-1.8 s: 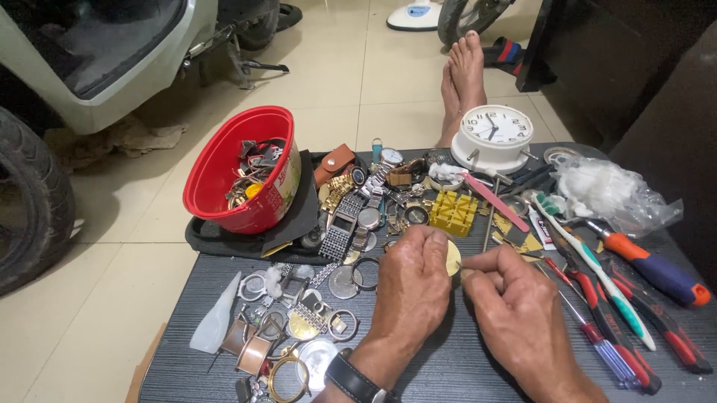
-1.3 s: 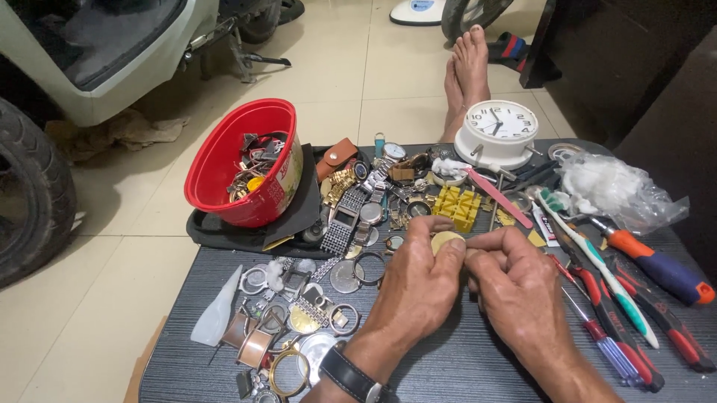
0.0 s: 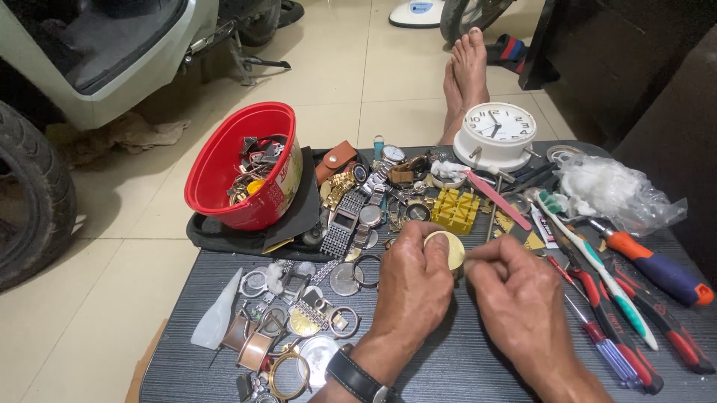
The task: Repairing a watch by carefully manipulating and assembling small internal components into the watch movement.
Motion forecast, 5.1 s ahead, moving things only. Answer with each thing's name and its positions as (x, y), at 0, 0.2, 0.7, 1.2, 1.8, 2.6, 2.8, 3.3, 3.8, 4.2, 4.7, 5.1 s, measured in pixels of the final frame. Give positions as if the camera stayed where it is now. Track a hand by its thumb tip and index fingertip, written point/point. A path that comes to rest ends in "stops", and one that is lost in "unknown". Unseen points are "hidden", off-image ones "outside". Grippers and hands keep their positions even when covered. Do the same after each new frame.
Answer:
thin metal pin tool: hidden (461, 267) hidden hidden hidden (468, 253) (463, 267) (464, 265) (465, 262) (465, 260) (464, 271) (466, 267)
left hand: (440, 241)/(443, 234) (438, 241)/(441, 234) (441, 242)/(444, 237) (441, 244)/(446, 236) (440, 242)/(447, 240) (444, 244)/(452, 239) (443, 244)/(452, 234) (444, 244)/(455, 239) (454, 249)/(441, 216) (444, 242)/(445, 237) (443, 244)/(448, 246) (444, 246)/(452, 248)
right hand: (475, 270)/(467, 270) (478, 281)/(466, 278) (474, 268)/(468, 269) (472, 271)/(466, 273) (474, 262)/(465, 259) (478, 263)/(470, 259) (476, 283)/(467, 276) (472, 261)/(465, 260) (479, 256)/(472, 255) (474, 275)/(472, 274) (477, 284)/(470, 285) (477, 279)/(470, 280)

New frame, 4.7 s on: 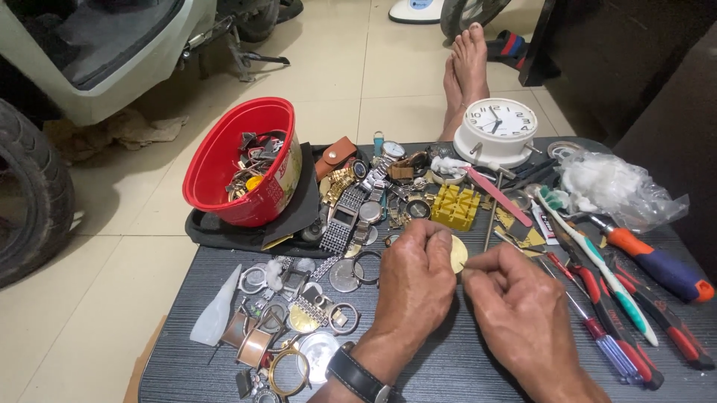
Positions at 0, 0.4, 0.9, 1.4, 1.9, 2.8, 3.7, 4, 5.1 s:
thin metal pin tool: (464, 266) (466, 262) (465, 262) (463, 261) (467, 251) (465, 251) (459, 260) hidden hidden
right hand: (477, 279)/(470, 281) (477, 274)/(470, 275) (476, 268)/(469, 273) (474, 275)/(468, 278) (477, 262)/(471, 262) (474, 262)/(470, 259) (472, 275)/(464, 270) (471, 264)/(463, 263) (471, 260)/(466, 258)

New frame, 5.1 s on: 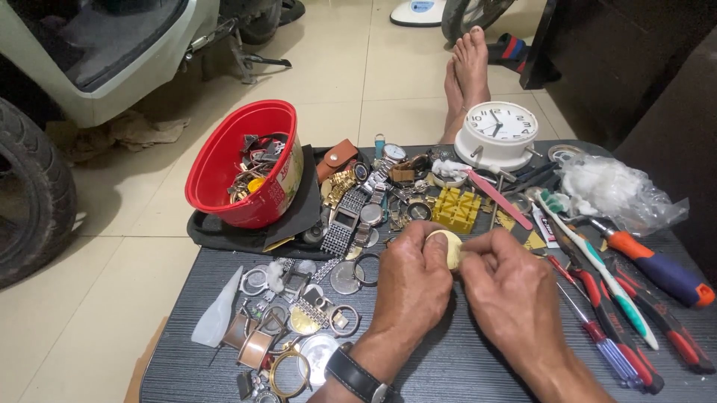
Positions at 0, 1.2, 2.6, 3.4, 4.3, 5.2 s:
thin metal pin tool: hidden (452, 270) (464, 252) (463, 258) (463, 263) hidden
right hand: (470, 262)/(466, 260) (472, 283)/(462, 282) (474, 262)/(468, 262) (475, 268)/(470, 268) (477, 275)/(471, 274) (473, 267)/(465, 264)

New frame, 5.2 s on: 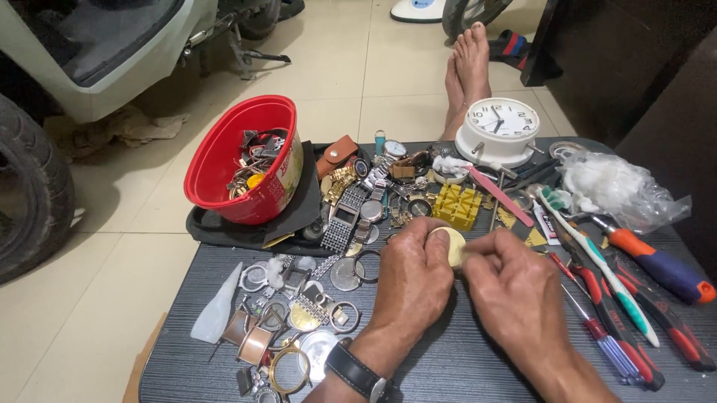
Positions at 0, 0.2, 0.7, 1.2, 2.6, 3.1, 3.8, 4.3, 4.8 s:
round gold watch dial and movement: (451, 246) (452, 246) (450, 240) (454, 245) (454, 245) (448, 235) (438, 236) stops
thin metal pin tool: hidden hidden (463, 261) (467, 260) (479, 256) (470, 256) (457, 257) (462, 249) (459, 257)
left hand: (441, 238)/(451, 230) (443, 237)/(450, 229) (443, 239)/(446, 224) (444, 239)/(455, 227) (444, 239)/(456, 224) (454, 245)/(434, 207) (436, 231)/(440, 217) stops
right hand: (475, 264)/(467, 261) (481, 258)/(474, 255) (476, 273)/(470, 273) (478, 272)/(472, 271) (489, 266)/(486, 269) (475, 250)/(467, 245) (469, 272)/(462, 265) (471, 259)/(465, 257) (471, 268)/(465, 264)

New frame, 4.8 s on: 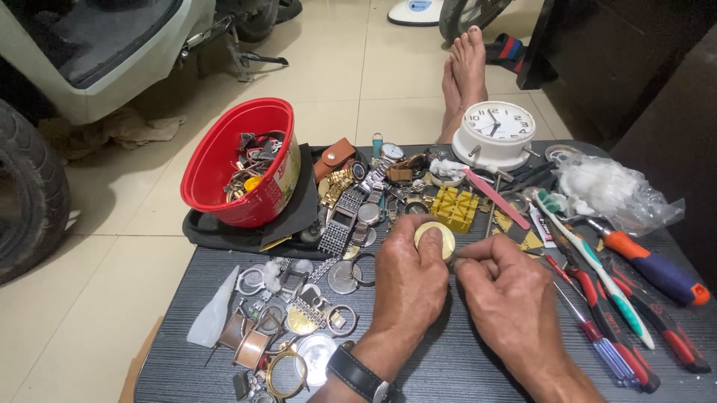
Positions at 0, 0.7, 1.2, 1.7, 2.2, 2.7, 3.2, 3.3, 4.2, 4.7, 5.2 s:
left hand: (433, 236)/(437, 223) (433, 238)/(437, 224) (434, 239)/(438, 226) (437, 238)/(439, 224) (437, 239)/(441, 226) (439, 238)/(442, 230) (448, 239)/(454, 228) (444, 240)/(448, 231) (441, 234)/(446, 227) (441, 236)/(447, 229) (437, 233)/(441, 224)

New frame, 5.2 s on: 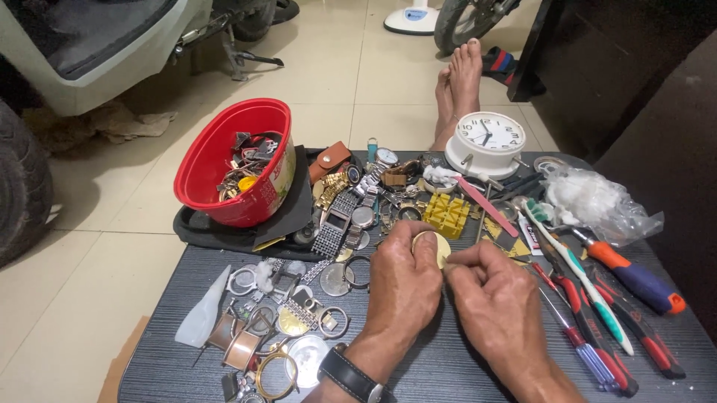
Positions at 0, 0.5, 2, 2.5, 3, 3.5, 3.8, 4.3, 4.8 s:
right hand: (456, 275)/(449, 271) (459, 270)/(453, 269) (455, 272)/(450, 268) (457, 273)/(452, 270) (455, 255)/(449, 250) (457, 260)/(450, 256) (456, 261)/(448, 257) (455, 260)/(448, 258) (454, 265)/(445, 265)

